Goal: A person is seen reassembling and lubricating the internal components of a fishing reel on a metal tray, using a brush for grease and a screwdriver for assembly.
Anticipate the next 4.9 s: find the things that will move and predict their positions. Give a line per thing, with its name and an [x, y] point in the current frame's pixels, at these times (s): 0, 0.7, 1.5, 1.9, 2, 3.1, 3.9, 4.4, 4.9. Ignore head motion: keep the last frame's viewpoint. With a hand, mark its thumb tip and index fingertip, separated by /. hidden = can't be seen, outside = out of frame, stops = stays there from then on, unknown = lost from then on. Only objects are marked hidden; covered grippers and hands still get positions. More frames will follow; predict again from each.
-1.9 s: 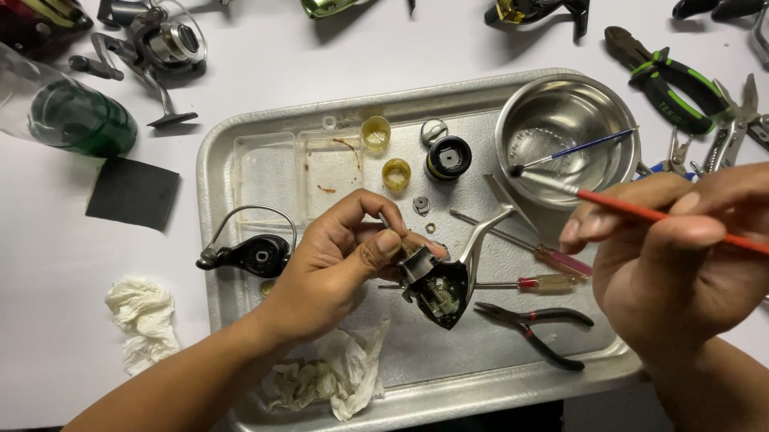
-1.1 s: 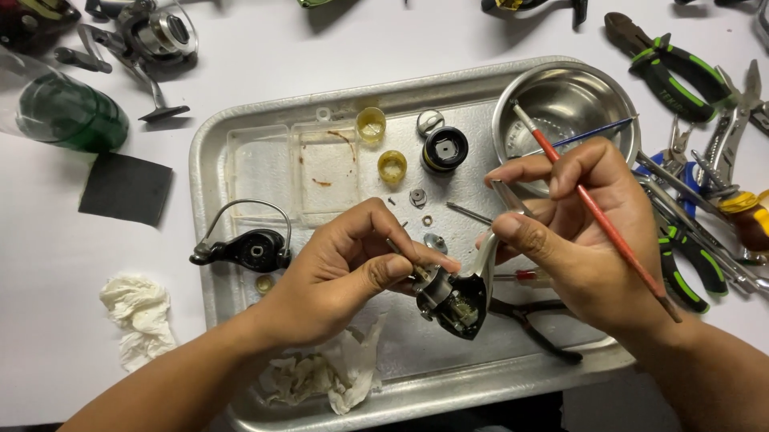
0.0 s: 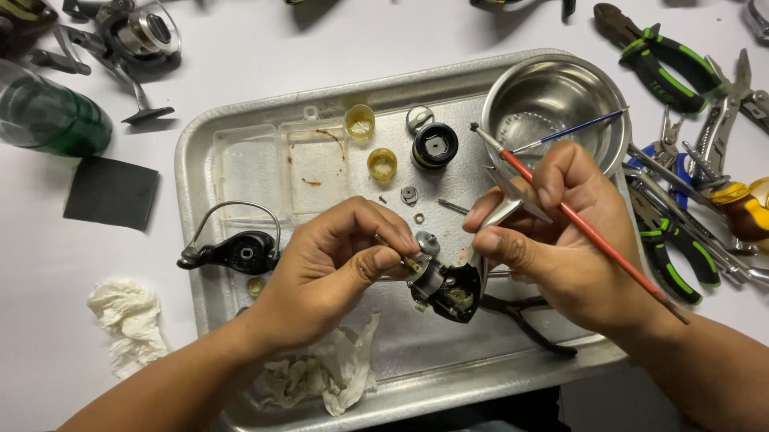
open black and silver fishing reel body: [454, 288] [443, 288] [442, 282] [438, 280] [437, 279] [442, 276] [436, 269] [431, 265] [418, 262]
red-handled paintbrush: [578, 222] [571, 224] [570, 221] [568, 223] [568, 219] [569, 219] [567, 213] [562, 212] [546, 203]
left hand: [394, 255]/[402, 251] [390, 243]/[401, 245] [389, 236]/[391, 239] [393, 246]/[405, 239] [392, 244]/[408, 241] [378, 236]/[398, 236] [388, 240]/[407, 228] [385, 235]/[401, 226] [373, 223]/[390, 221]
right hand: [482, 241]/[545, 201] [476, 244]/[541, 201] [476, 242]/[544, 200] [474, 245]/[546, 199] [475, 245]/[545, 202] [474, 236]/[546, 196] [473, 228]/[543, 191] [469, 225]/[537, 191] [453, 215]/[519, 183]

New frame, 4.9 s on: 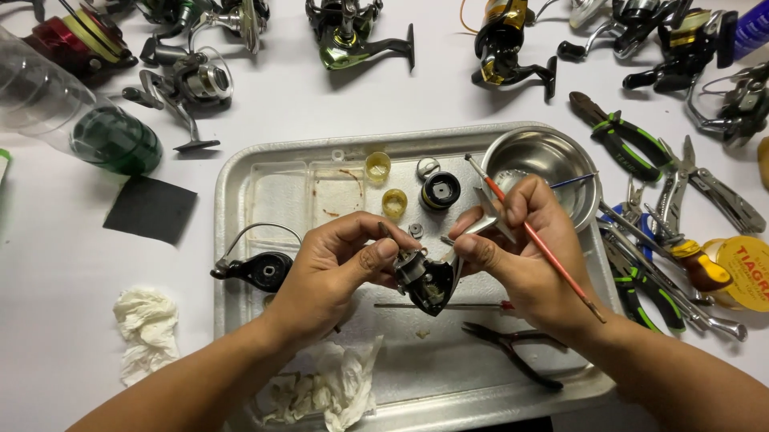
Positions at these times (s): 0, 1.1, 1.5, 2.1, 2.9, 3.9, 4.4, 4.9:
red-handled paintbrush: [535, 238] [540, 251] [543, 248] [629, 244] [572, 296] [574, 309] [579, 308] [495, 267]
left hand: [395, 244]/[407, 245] [395, 243]/[409, 249] [399, 257]/[412, 243] [387, 244]/[394, 226] [404, 262]/[415, 237] [409, 272]/[424, 225] [408, 264]/[413, 201] [395, 250]/[389, 221]
right hand: [460, 243]/[513, 221] [466, 258]/[520, 230] [471, 254]/[527, 228] [682, 285]/[605, 240] [519, 295]/[505, 286] [512, 301]/[504, 294] [532, 299]/[516, 295] [429, 340]/[458, 260]

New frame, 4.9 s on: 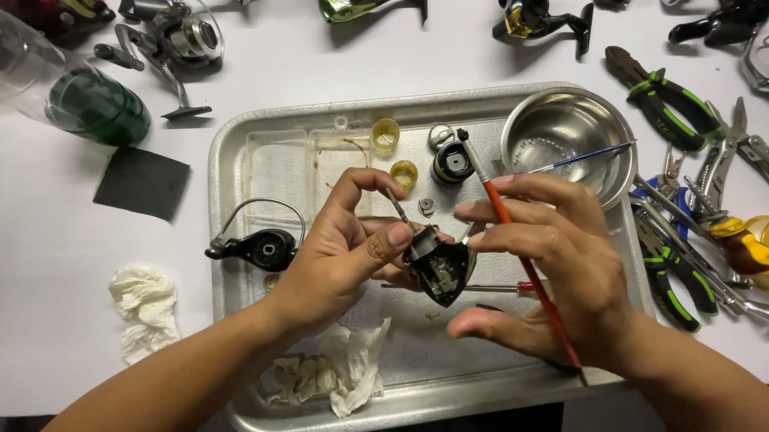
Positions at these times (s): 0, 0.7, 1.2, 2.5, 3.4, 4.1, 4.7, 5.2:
red-handled paintbrush: [521, 253] [504, 270] stops
left hand: [406, 232]/[399, 198] [397, 219]/[402, 216] [401, 221]/[403, 218] [401, 220]/[404, 217] [409, 225]/[409, 229] [400, 220]/[408, 225] [405, 224]/[414, 219] [421, 254]/[420, 225]
right hand: [444, 333]/[479, 245] [441, 308]/[478, 271] [441, 309]/[480, 274] [443, 304]/[481, 275] [443, 308]/[477, 273] [441, 301]/[481, 278] stops

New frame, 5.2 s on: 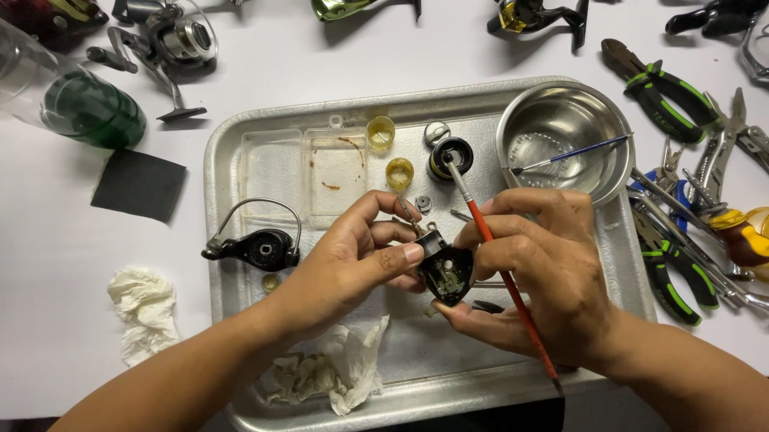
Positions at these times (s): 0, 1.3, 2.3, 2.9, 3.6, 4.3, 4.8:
open black and silver fishing reel body: [446, 268] [442, 286] [442, 289] [443, 289] [444, 290] [447, 296] [446, 296]
red-handled paintbrush: [503, 271] [614, 246] [613, 253] [603, 238] [608, 242] [617, 244] [615, 248]
left hand: [417, 251]/[416, 223] [420, 261]/[404, 215] [424, 264]/[408, 215] stops
right hand: [437, 297]/[480, 272] [576, 255]/[590, 242] [541, 273]/[544, 260] [535, 271]/[535, 261] [565, 264]/[571, 250] [583, 257]/[597, 243] [565, 264]/[581, 246]

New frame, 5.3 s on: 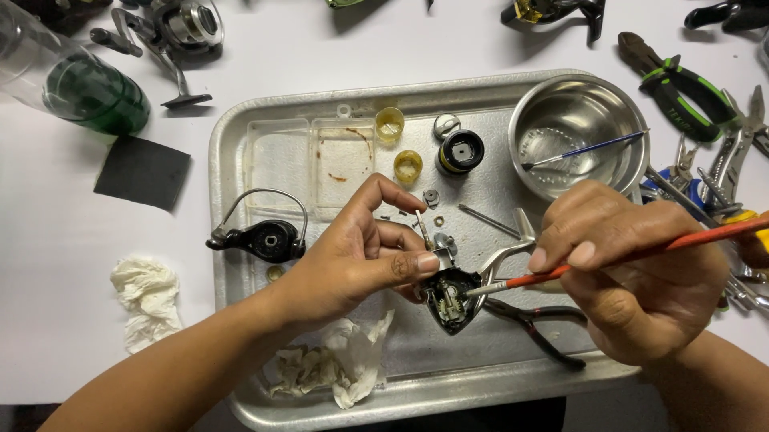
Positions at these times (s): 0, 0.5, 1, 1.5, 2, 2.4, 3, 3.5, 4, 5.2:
open black and silver fishing reel body: [453, 293] [451, 290] [451, 290] [451, 292] [452, 294] [451, 294] [452, 295] [447, 287] [438, 267] [270, 159]
red-handled paintbrush: [631, 254] [620, 278] [622, 278] [622, 226] [617, 236] [626, 255] [623, 257] [638, 237] [677, 191] [425, 27]
left hand: [431, 267]/[417, 217] [431, 263]/[412, 216] [431, 264]/[412, 214] [430, 268]/[421, 212] [432, 268]/[420, 215] [431, 268]/[421, 215] [432, 271]/[423, 217] [428, 256]/[424, 214] [417, 239]/[407, 197] [203, 172]/[153, 154]
right hand: [581, 268]/[588, 258] [571, 304]/[566, 286] [587, 317]/[569, 287] [571, 257]/[590, 222] [549, 281]/[549, 248] [558, 287]/[563, 262] [547, 280]/[556, 256] [603, 246]/[647, 224] [688, 192]/[719, 168] [435, 62]/[414, 34]

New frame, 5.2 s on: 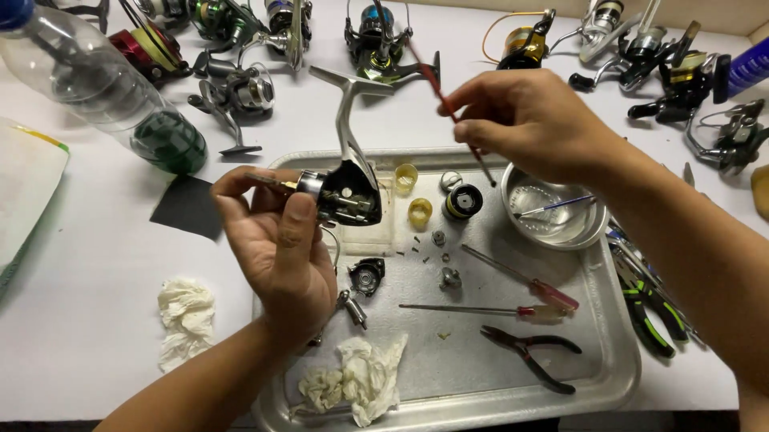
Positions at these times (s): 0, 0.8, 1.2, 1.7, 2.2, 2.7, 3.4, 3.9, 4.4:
open black and silver fishing reel body: [347, 192] [363, 202] [393, 222] [446, 279] [476, 293] [480, 297] [489, 299] [486, 295] [488, 301]
red-handled paintbrush: [451, 110] [339, 178] [339, 181] [349, 180] stops
left hand: [302, 198]/[267, 184] [326, 206]/[294, 187] [355, 222]/[332, 196] [419, 262]/[407, 229] [427, 252]/[421, 257] [430, 250]/[429, 258] [435, 259]/[436, 268] [436, 259]/[440, 265] [435, 256]/[433, 265]
right hand: [456, 133]/[441, 114] [372, 177]/[354, 178] [360, 183]/[365, 167] [513, 213]/[473, 191] [493, 241]/[486, 250] [495, 245]/[492, 253] [501, 250]/[496, 251] [503, 251]/[495, 260] [500, 246]/[497, 252]

